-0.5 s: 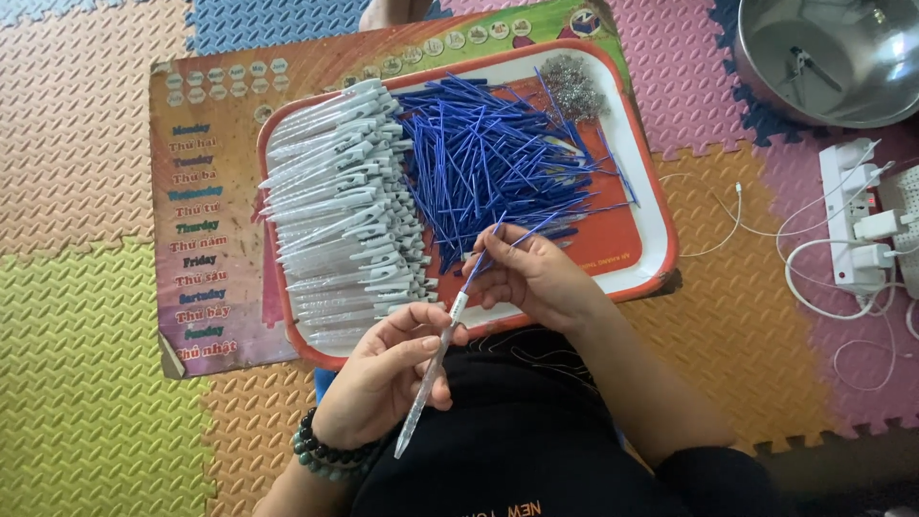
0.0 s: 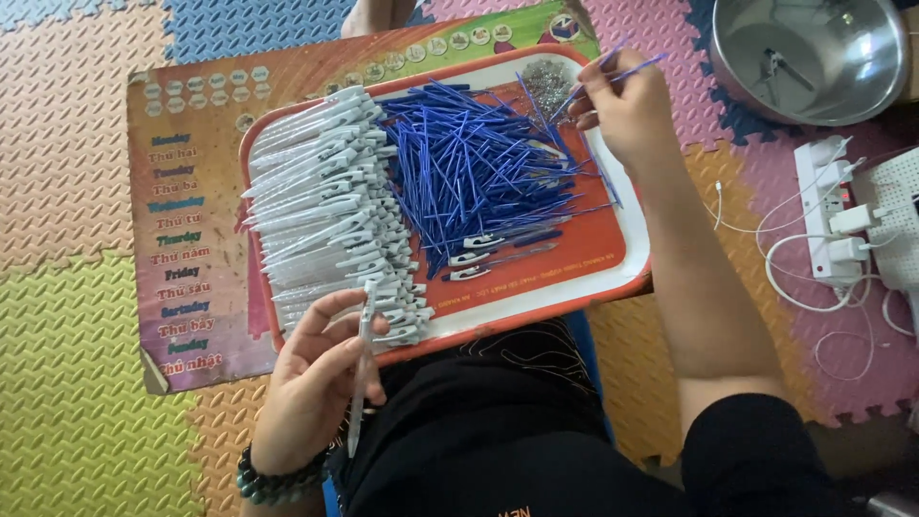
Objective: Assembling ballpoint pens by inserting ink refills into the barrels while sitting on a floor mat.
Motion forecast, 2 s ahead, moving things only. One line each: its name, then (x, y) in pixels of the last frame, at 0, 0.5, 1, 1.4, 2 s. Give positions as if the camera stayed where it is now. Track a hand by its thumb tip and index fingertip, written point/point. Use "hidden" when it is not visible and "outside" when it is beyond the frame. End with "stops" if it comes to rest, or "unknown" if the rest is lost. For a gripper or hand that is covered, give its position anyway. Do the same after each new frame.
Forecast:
clear pen barrel with white clip: (362, 368) (334, 359) (318, 351) (297, 346) (307, 311)
small bunch of blue ink refills: (603, 78) (606, 67) (606, 55) (514, 167) (543, 287)
left hand: (353, 343)/(361, 291) (324, 344)/(322, 284) (310, 341)/(311, 292) (330, 313)/(330, 295) (349, 308)/(351, 287)
right hand: (583, 70)/(584, 79) (587, 57)/(595, 69) (594, 45)/(597, 47) (481, 176)/(473, 145) (513, 267)/(516, 257)

